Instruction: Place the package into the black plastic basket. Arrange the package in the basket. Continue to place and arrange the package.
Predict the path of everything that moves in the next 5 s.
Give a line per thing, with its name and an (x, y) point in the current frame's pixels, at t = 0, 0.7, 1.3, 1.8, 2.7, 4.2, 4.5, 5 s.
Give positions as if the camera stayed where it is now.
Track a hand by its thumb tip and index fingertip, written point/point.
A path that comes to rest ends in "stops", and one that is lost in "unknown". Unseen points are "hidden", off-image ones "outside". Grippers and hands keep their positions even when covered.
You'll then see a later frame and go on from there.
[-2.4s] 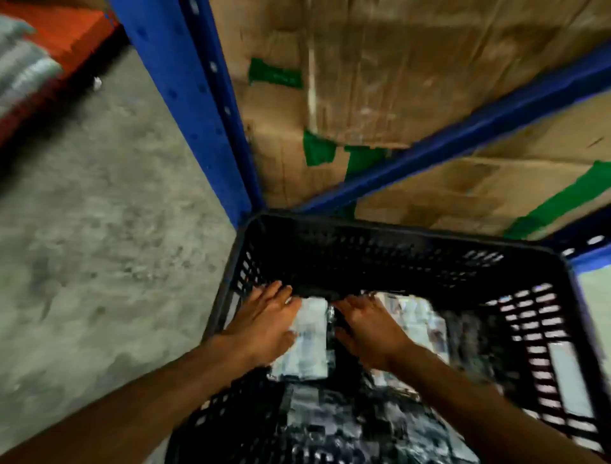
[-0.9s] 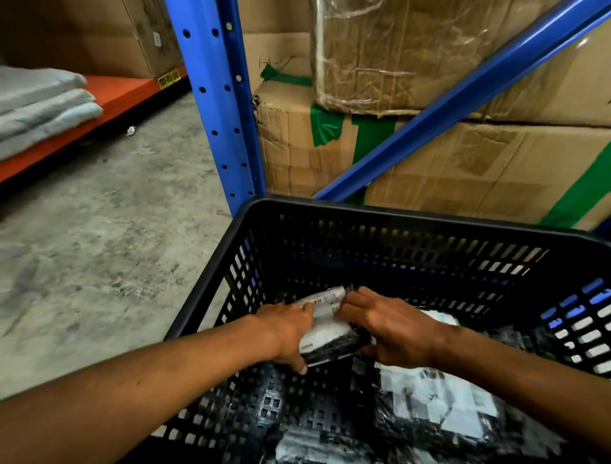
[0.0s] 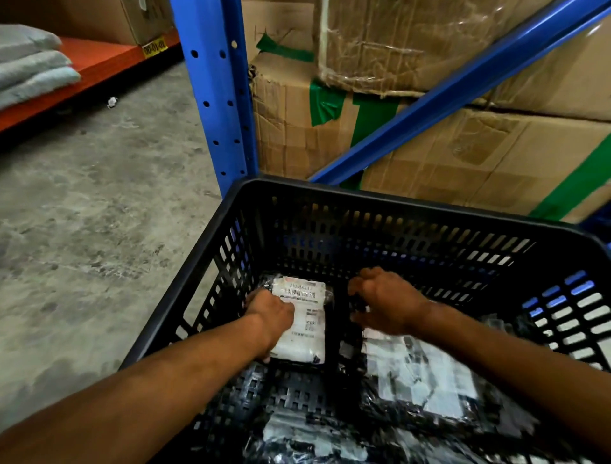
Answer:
small flat black package with white label: (298, 320) (302, 337) (302, 337) (302, 337) hidden hidden hidden hidden
black wrapped package with white label: (418, 378) (406, 356) (379, 306) (354, 290) (288, 313) hidden hidden hidden
large black package with barcode label: (305, 440) (305, 440) (305, 440) (305, 440) (305, 440) (307, 319) (290, 298) (291, 289)
left hand: (268, 339)/(281, 303) (369, 272)/(369, 281) (368, 276)/(343, 258) (365, 262)/(342, 211) (276, 303)/(268, 277) (311, 273)/(277, 248) (281, 294)/(280, 268) (391, 317)/(398, 294)
right hand: (346, 314)/(345, 287) (444, 354)/(410, 291) (455, 378)/(433, 307) (450, 275)/(450, 239) (315, 307)/(334, 347) (354, 289)/(352, 272) (309, 276)/(340, 248) (414, 319)/(414, 309)

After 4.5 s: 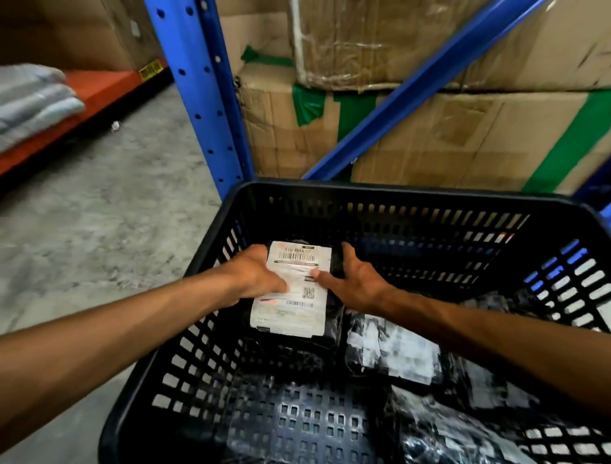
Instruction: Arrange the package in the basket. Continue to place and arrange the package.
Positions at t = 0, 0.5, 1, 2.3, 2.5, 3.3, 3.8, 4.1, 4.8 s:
black wrapped package with barcode label: (394, 351) (394, 351) (408, 341) (463, 304) (440, 312) (436, 330) stops
black package with smudged white label: (449, 432) (449, 432) (449, 432) (449, 432) (449, 432) (449, 449) (450, 396) (434, 348) (405, 308)
left hand: (285, 288)/(283, 265) (392, 301)/(398, 280) (380, 324)/(393, 282) (414, 259)/(399, 256) (407, 275)/(384, 269) (397, 394)/(415, 390) (443, 370)/(426, 318) (435, 315)/(397, 281) (389, 298)/(368, 254)
right hand: (311, 270)/(340, 241) (418, 303)/(418, 295) (420, 331)/(419, 283) (478, 276)/(470, 287) (442, 279)/(461, 309) outside/(442, 429) (476, 398)/(450, 336) (465, 329)/(464, 280) (414, 296)/(442, 265)

